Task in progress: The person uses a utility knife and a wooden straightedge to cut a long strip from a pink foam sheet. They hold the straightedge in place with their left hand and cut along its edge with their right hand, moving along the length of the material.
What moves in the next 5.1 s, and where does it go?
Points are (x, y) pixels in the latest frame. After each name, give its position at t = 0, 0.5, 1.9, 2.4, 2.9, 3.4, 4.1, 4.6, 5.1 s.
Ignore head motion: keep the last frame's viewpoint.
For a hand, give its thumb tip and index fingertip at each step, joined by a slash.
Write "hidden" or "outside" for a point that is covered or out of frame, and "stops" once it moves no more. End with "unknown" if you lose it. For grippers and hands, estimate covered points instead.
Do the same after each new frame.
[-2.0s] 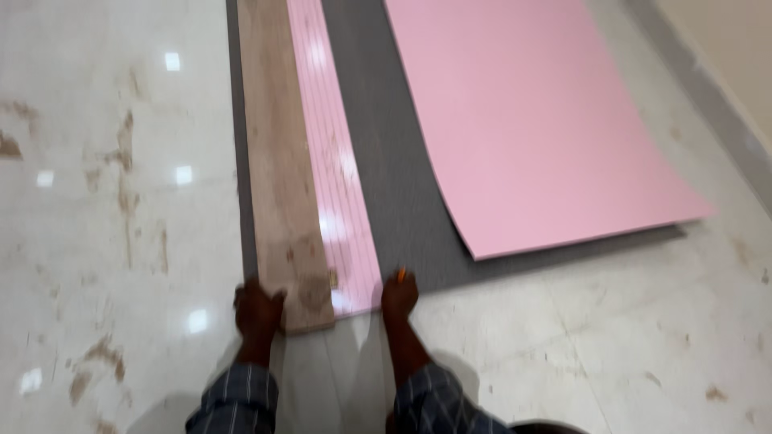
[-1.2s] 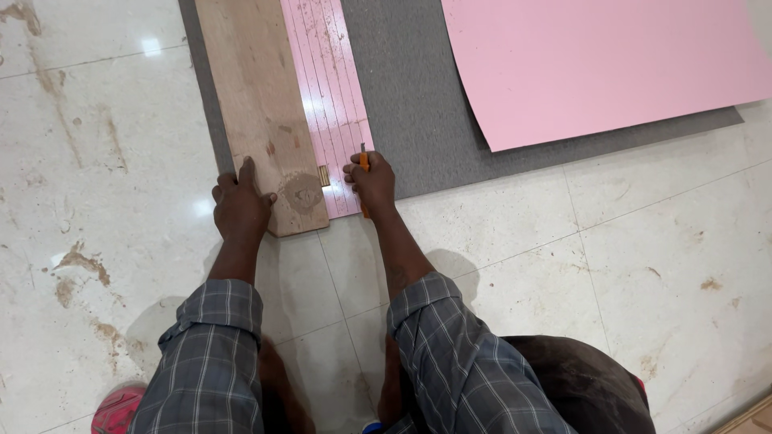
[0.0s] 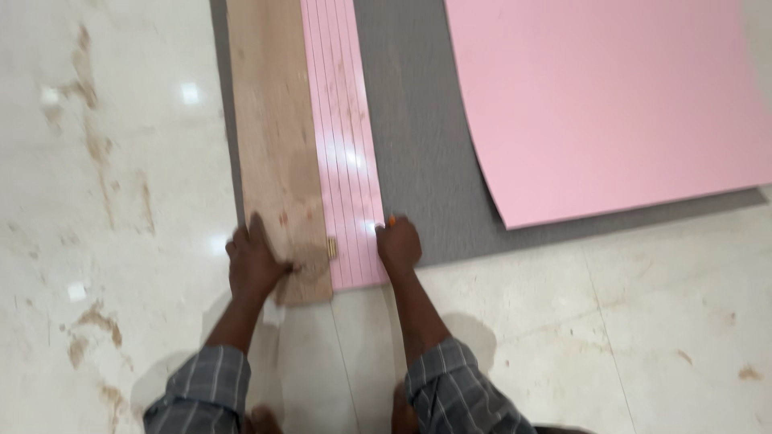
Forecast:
orange utility knife: (392, 222) (419, 213) (407, 238) (391, 249) (395, 243) (397, 241) (394, 234) stops
long wooden straightedge: (277, 147) (298, 113) (322, 170) (321, 167) (322, 173) stops
narrow pink sheet with scored lines: (345, 145) (363, 111) (398, 165) stops
small plywood spacer block: (332, 247) (332, 247) (332, 247) (332, 247) (379, 227) stops
left hand: (300, 271)/(252, 214) (329, 265)/(280, 212) (350, 259)/(309, 213) (348, 261)/(311, 210) (348, 261)/(312, 206) (351, 261)/(315, 206) (350, 261)/(314, 207) (349, 261)/(320, 204) (349, 256)/(341, 196)
right hand: (377, 229)/(394, 227) (407, 217)/(420, 217) (399, 241)/(402, 238) (390, 252)/(389, 237) (386, 241)/(386, 231) (386, 237)/(387, 231) (385, 230)/(385, 227) stops

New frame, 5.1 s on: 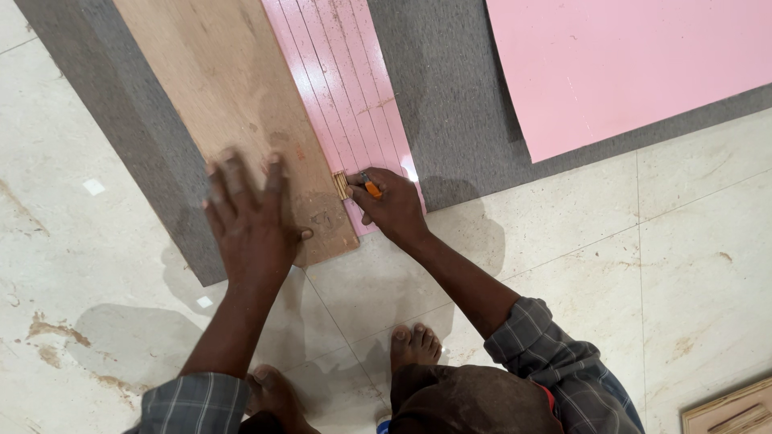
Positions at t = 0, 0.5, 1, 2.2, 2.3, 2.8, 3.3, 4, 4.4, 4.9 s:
orange utility knife: (373, 189) (397, 175) (388, 169) (370, 176) (371, 177) (395, 168) (367, 176) (362, 159) (372, 198) (416, 217)
long wooden straightedge: (241, 125) (239, 120) (239, 115) (241, 120) (242, 120) (239, 112) (235, 105) (217, 95) (224, 103) (244, 105)
small plywood spacer block: (341, 186) (343, 184) (343, 184) (343, 185) (343, 185) (342, 184) (342, 184) (342, 184) (352, 210) (355, 209)
left hand: (310, 234)/(274, 156) (312, 232)/(315, 155) (311, 233)/(313, 154) (311, 238)/(313, 160) (312, 237)/(313, 159) (311, 233)/(305, 140) (311, 229)/(303, 131) stops
right hand: (350, 190)/(350, 183) (371, 169)/(371, 165) (365, 167)/(364, 163) (348, 180)/(353, 177) (349, 181)/(353, 178) (370, 164)/(370, 161) (352, 179)/(342, 159) (354, 165)/(343, 153) (356, 201)/(356, 191) (392, 212)/(393, 212)

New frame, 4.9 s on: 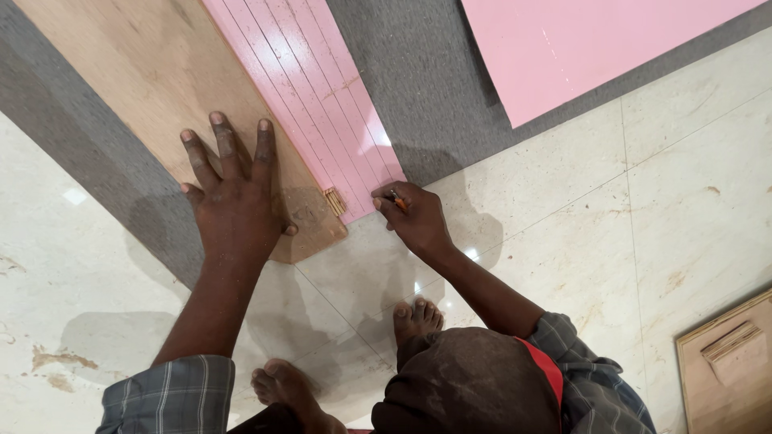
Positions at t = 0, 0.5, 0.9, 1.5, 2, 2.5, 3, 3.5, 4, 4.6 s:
orange utility knife: (399, 201) (362, 208) (347, 211) (453, 292) (628, 426) (432, 207) outside outside hidden hidden
long wooden straightedge: (193, 118) (193, 121) (179, 126) (67, 116) stops
small plywood spacer block: (335, 201) (333, 201) (333, 203) (427, 229) (575, 377) (410, 194) outside hidden hidden hidden
left hand: (295, 230)/(265, 126) (293, 228)/(264, 125) (292, 228)/(261, 124) (288, 237)/(252, 127) (285, 238)/(246, 130) (263, 205)/(245, 130) (207, 173)/(153, 86) outside unknown
right hand: (374, 200)/(375, 198) (343, 210)/(346, 204) (341, 214)/(334, 186) (426, 254)/(439, 207) (558, 399)/(606, 358) (400, 221)/(420, 172) outside outside unknown

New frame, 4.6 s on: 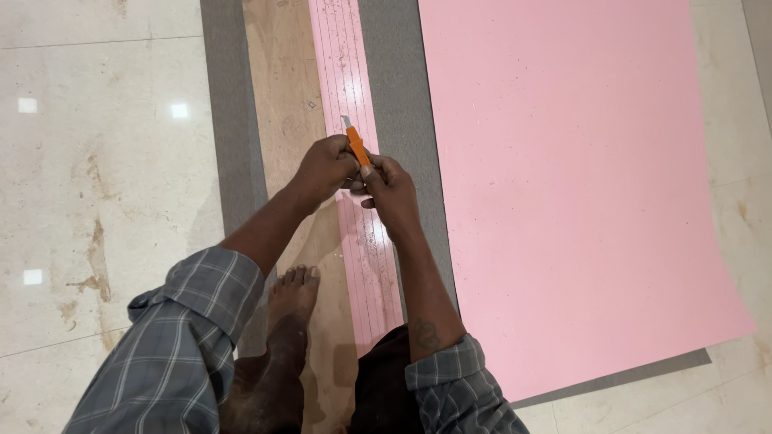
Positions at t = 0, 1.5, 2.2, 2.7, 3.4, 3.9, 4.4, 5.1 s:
orange utility knife: (358, 148) (474, 169) (436, 150) (416, 156) (392, 156) (303, 117) (283, 100) (305, 52)
left hand: (355, 162)/(363, 155) (408, 136)/(403, 128) (335, 104)/(337, 126) (270, 105)/(267, 128) (285, 115)/(265, 111) (267, 76)/(250, 70) (273, 12)/outside outside
right hand: (366, 166)/(362, 160) (481, 159)/(470, 157) (426, 168)/(422, 158) (400, 175)/(421, 156) (381, 164)/(385, 157) (304, 125)/(307, 110) (290, 103)/(288, 90) (313, 44)/(316, 31)

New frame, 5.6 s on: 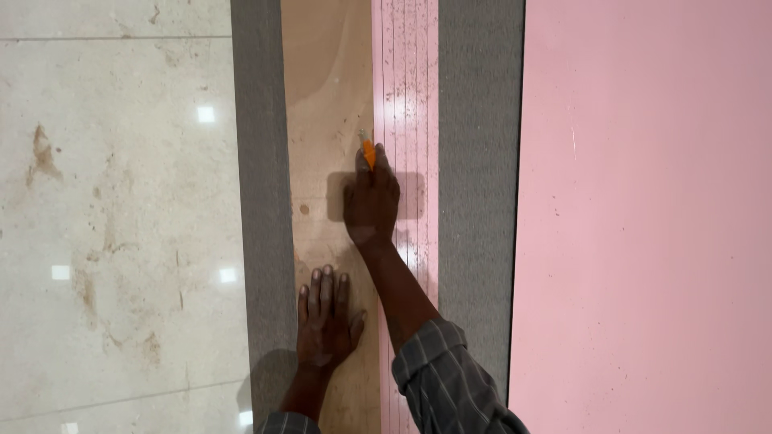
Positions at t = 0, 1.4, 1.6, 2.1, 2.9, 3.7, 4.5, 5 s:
orange utility knife: (369, 154) (363, 139) (363, 143) (364, 147) outside outside outside outside
left hand: (364, 312)/(342, 276) (338, 24)/outside (338, 22)/outside (338, 11)/outside (336, 13)/outside outside outside outside
right hand: (350, 184)/(365, 156) (339, 159)/(361, 145) (340, 162)/(361, 145) (341, 164)/(363, 147) outside outside outside outside

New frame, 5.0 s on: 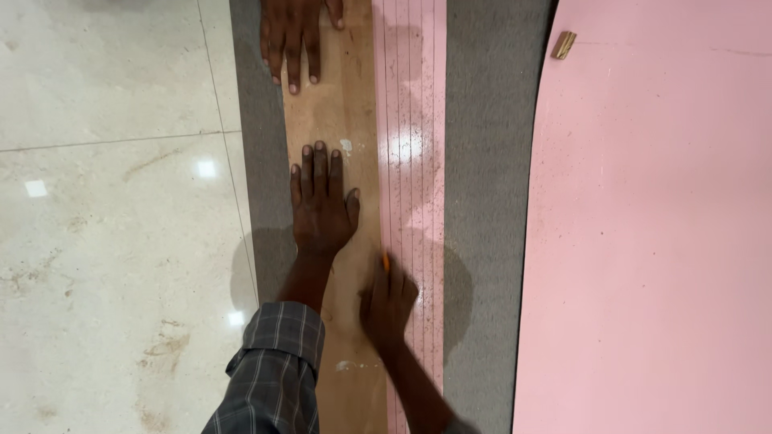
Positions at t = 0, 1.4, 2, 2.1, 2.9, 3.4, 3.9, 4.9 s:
orange utility knife: (386, 262) (368, 131) (366, 131) (366, 128) (399, 1) outside outside outside
left hand: (355, 189)/(334, 152) (333, 78)/(326, 44) (365, 10)/outside (367, 5)/outside (365, 6)/outside stops
right hand: (368, 287)/(380, 260) (355, 152)/(361, 129) (363, 153)/(361, 130) (368, 149)/(361, 128) (394, 17)/(407, 3) outside/(387, 8) outside/(384, 4) outside/(388, 11)

